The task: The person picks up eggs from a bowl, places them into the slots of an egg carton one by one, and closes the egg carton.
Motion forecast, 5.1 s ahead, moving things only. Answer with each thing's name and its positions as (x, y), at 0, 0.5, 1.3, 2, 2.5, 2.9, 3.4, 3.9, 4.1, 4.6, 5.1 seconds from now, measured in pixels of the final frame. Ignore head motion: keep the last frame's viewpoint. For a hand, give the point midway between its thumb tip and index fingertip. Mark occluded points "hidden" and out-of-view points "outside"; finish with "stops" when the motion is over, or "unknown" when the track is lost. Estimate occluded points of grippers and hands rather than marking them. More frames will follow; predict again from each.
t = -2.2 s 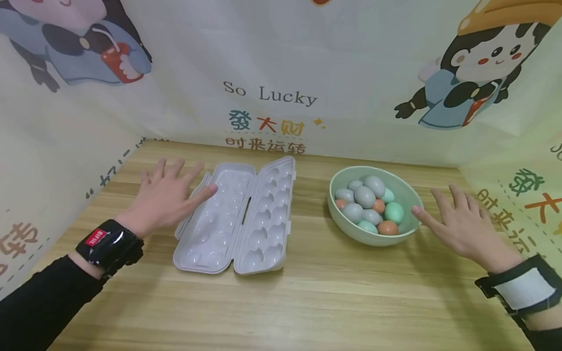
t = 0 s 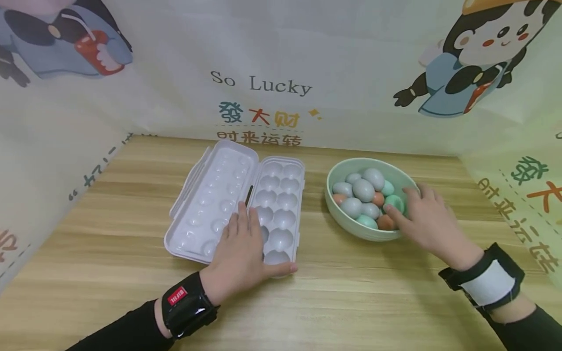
gray egg: (351, 208) (351, 208) (351, 208) (348, 206) (349, 206) (349, 206) (350, 206) (350, 201) (349, 196) (341, 184) (327, 172)
right hand: (381, 198) (401, 210) (351, 190) (329, 204) (329, 205) (332, 204) (335, 205) (336, 200) (332, 194) (326, 182) (314, 174)

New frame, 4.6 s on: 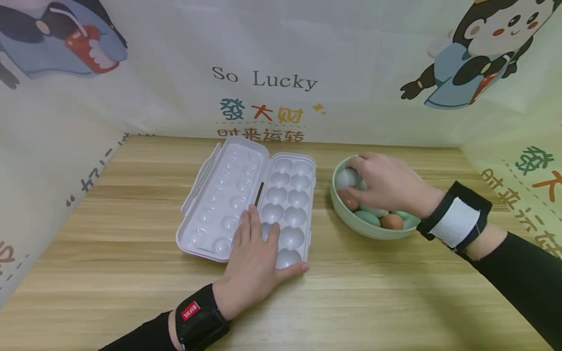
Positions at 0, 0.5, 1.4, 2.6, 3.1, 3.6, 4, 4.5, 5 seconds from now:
gray egg: (349, 180) (335, 169) (305, 159) (281, 161) (280, 163) (281, 166) (282, 166) (282, 167) (286, 165)
right hand: (335, 179) (323, 172) (297, 159) (276, 161) (275, 162) (277, 167) (277, 167) (279, 169) (286, 161)

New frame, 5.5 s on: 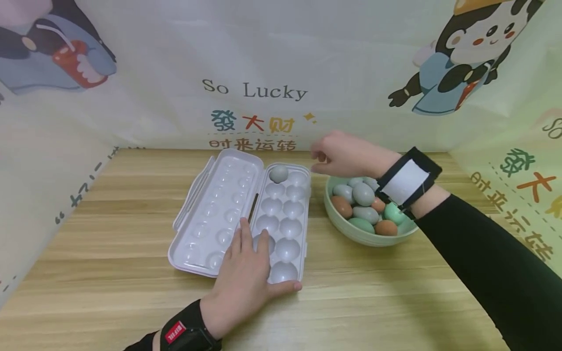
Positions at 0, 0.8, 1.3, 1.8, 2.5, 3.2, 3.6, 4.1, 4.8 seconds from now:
right hand: (304, 169) (350, 195) (362, 200) (364, 225) (366, 225) (368, 222) (368, 221) (372, 221) (373, 216)

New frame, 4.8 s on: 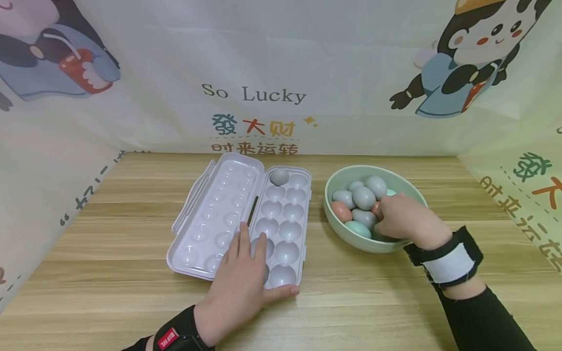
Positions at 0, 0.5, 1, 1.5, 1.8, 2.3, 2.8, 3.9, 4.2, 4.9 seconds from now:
brown egg: hidden hidden hidden (382, 207) (380, 195) (375, 193) (371, 192) (352, 191) (347, 192) (344, 170)
right hand: (374, 220) (371, 220) (369, 219) (371, 209) (365, 196) (358, 193) (355, 192) (340, 194) (336, 197) (330, 174)

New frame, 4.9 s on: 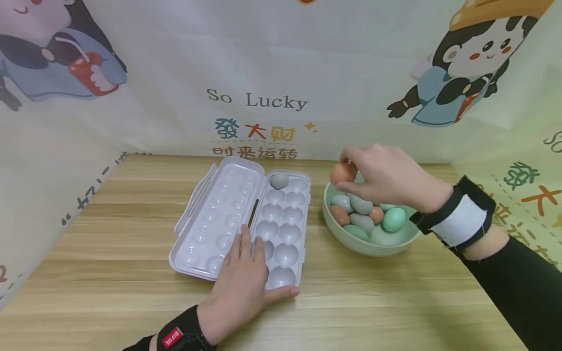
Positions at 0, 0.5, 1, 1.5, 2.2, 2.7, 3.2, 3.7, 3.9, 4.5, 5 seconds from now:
brown egg: (343, 175) (318, 167) (312, 171) (305, 176) (298, 181) hidden hidden hidden hidden hidden (304, 186)
right hand: (330, 178) (311, 170) (305, 172) (304, 179) (296, 181) (292, 183) (293, 185) (296, 183) (295, 183) (295, 183) (301, 175)

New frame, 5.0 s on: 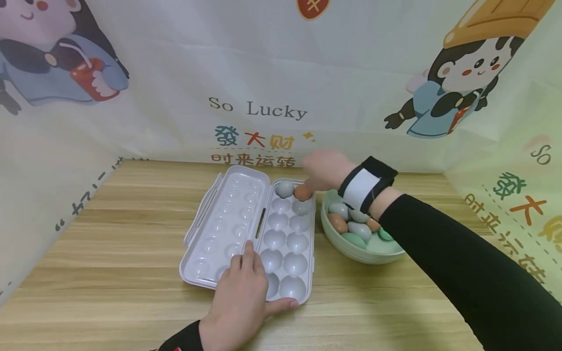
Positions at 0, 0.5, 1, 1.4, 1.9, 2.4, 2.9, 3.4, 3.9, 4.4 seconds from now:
right hand: (301, 182) (325, 187) (349, 197) (357, 205) (356, 208) (355, 211) (348, 210) (345, 213) stops

